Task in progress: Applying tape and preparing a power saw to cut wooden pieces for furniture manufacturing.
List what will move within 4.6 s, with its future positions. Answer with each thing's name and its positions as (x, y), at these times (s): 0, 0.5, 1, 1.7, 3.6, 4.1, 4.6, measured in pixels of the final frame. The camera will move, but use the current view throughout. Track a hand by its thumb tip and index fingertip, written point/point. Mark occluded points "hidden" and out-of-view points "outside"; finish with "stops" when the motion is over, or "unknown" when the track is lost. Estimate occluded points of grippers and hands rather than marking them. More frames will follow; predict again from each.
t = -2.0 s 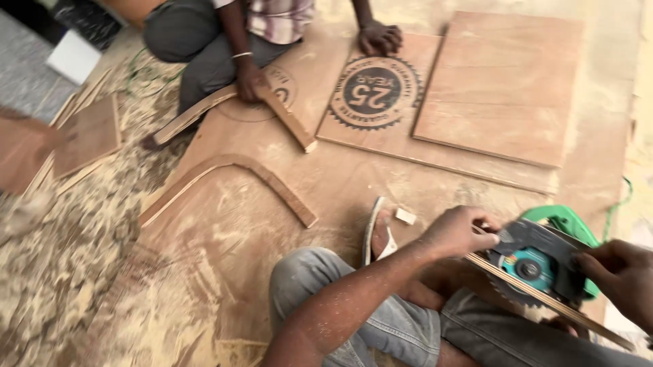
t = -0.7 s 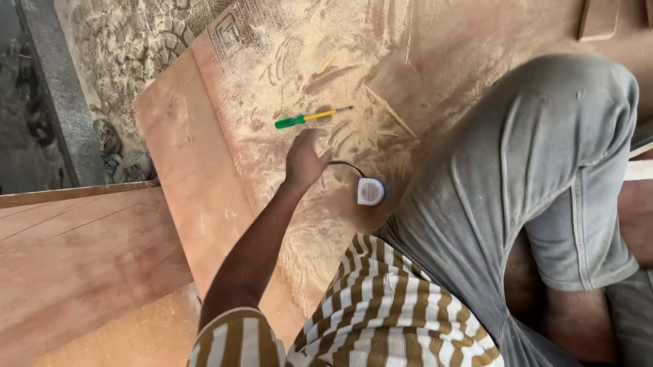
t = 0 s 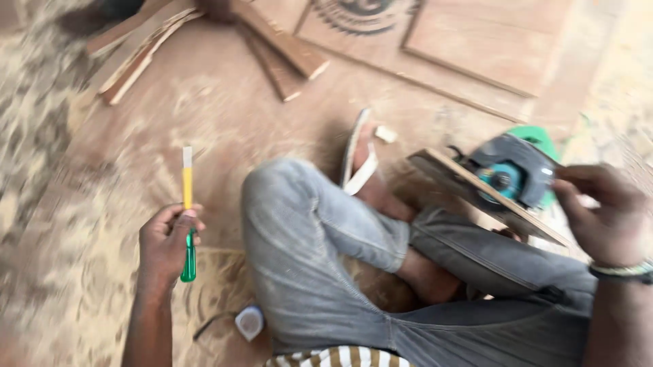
green-handled screwdriver with yellow shaft: (188, 214) (478, 201) (543, 182) outside hidden hidden outside
green circular saw with plywood base: (505, 183) (503, 170) (503, 170) (517, 191) hidden (530, 174) (530, 174)
left hand: (199, 217)/(206, 214) (468, 170)/(470, 179) (456, 129)/(446, 147) (535, 175)/(539, 157) unknown
right hand: (516, 184)/(525, 167) (466, 213)/(472, 185) unknown

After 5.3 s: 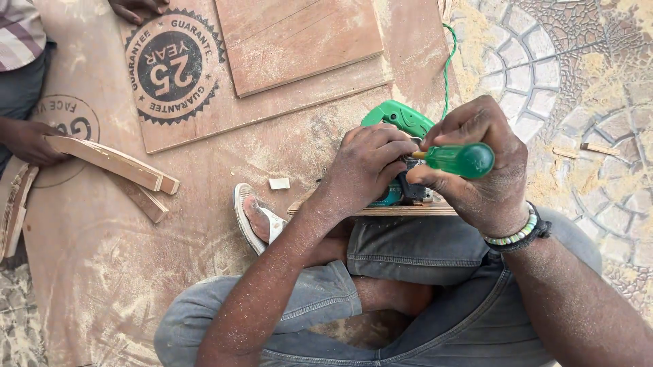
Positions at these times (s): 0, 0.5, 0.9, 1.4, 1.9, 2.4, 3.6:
green-handled screwdriver with yellow shaft: (437, 157) (457, 143) (473, 161) (496, 174) (525, 175) (521, 152) (539, 155)
green circular saw with plywood base: (393, 168) (400, 173) (403, 171) (402, 170) (405, 171) (407, 174) (402, 179)
left hand: (406, 167)/(412, 147) (393, 177)/(400, 147) (393, 178)/(390, 145) (391, 178)/(385, 148) (377, 166)/(368, 155) (378, 166)/(369, 156) (352, 152)/(355, 147)
right hand: (409, 179)/(443, 148) (434, 165)/(445, 130) (434, 173)/(465, 143) (472, 172)/(478, 111) (573, 164)/(505, 138) (539, 142)/(504, 131) (554, 138)/(495, 133)

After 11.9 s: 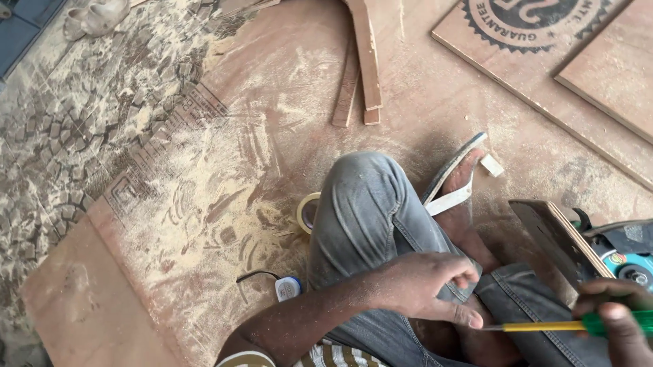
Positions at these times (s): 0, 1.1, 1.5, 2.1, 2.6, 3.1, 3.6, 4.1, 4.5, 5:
green-handled screwdriver with yellow shaft: (576, 325) (306, 158) (306, 158) (306, 158) (306, 158) (306, 158) (306, 158) (306, 158) (306, 158) hidden
roll of masking tape: (308, 212) hidden hidden (544, 261) (504, 287) (541, 250) (550, 235) (558, 241) (562, 262) outside
left hand: (474, 329)/(470, 283) (324, 206)/(315, 200) (313, 210)/(310, 195) (545, 249)/(588, 220) (540, 241)/(551, 255) (547, 230)/(568, 216) (552, 218)/(575, 192) (552, 205)/(551, 203) (561, 217)/(551, 215) (652, 221)/(635, 218)
right hand: (611, 302)/(598, 295) (504, 331)/(507, 290) (490, 321)/(491, 281) (594, 307)/(618, 252) (527, 326)/(523, 294) (527, 298)/(540, 268) (527, 284)/(535, 250) (546, 281)/(562, 251) (557, 306)/(580, 236) outside

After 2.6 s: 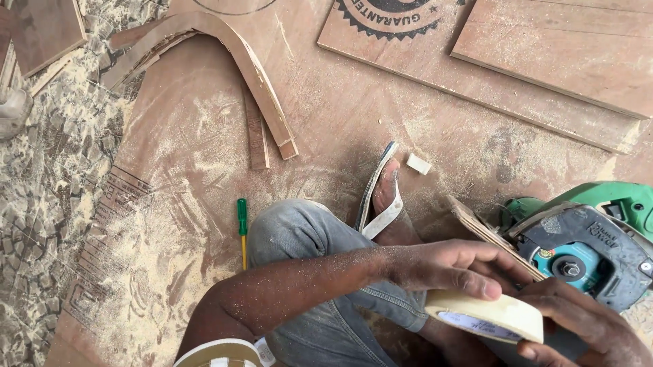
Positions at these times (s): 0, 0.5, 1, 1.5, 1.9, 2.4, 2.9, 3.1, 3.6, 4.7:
roll of masking tape: (485, 316) (503, 281) (500, 277) (508, 285) (517, 317) outside outside outside outside hidden
left hand: (489, 291)/(519, 279) (486, 289)/(520, 234) (475, 297)/(512, 220) (485, 254)/(487, 244) (493, 276)/(487, 265) (603, 250)/(586, 240) (597, 213)/(579, 205) (588, 204)/(571, 198) (541, 182)/(527, 178) (530, 174)/(526, 148)
right hand: (520, 355)/(509, 315) (502, 345)/(508, 303) (489, 346)/(489, 300) (505, 345)/(510, 310) outside/(524, 289) outside outside outside outside outside/(639, 304)

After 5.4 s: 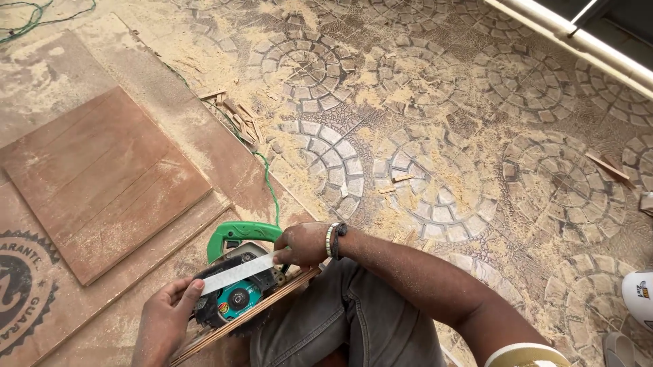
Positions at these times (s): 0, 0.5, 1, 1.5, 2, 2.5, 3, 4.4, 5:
roll of masking tape: hidden hidden hidden hidden (330, 252) (329, 253) (331, 266) (320, 259) (306, 276)
green circular saw with plywood base: (241, 280) (241, 280) (241, 280) (257, 280) (260, 276) (260, 275) (254, 290) (244, 288) (246, 291)
left hand: (199, 283)/(193, 282) (211, 293)/(202, 289) (222, 291)/(203, 281) (286, 261)/(236, 245) (287, 257)/(241, 240) (288, 257)/(240, 241) (287, 263)/(237, 254) (260, 286)/(232, 270) (256, 287)/(225, 272)
right hand: (276, 259)/(280, 254) (285, 262)/(296, 266) (287, 268)/(299, 269) (294, 258)/(300, 261) (292, 253)/(307, 262) (291, 254)/(305, 263) (309, 255)/(312, 248) (304, 276)/(283, 279) (292, 295)/(290, 280)

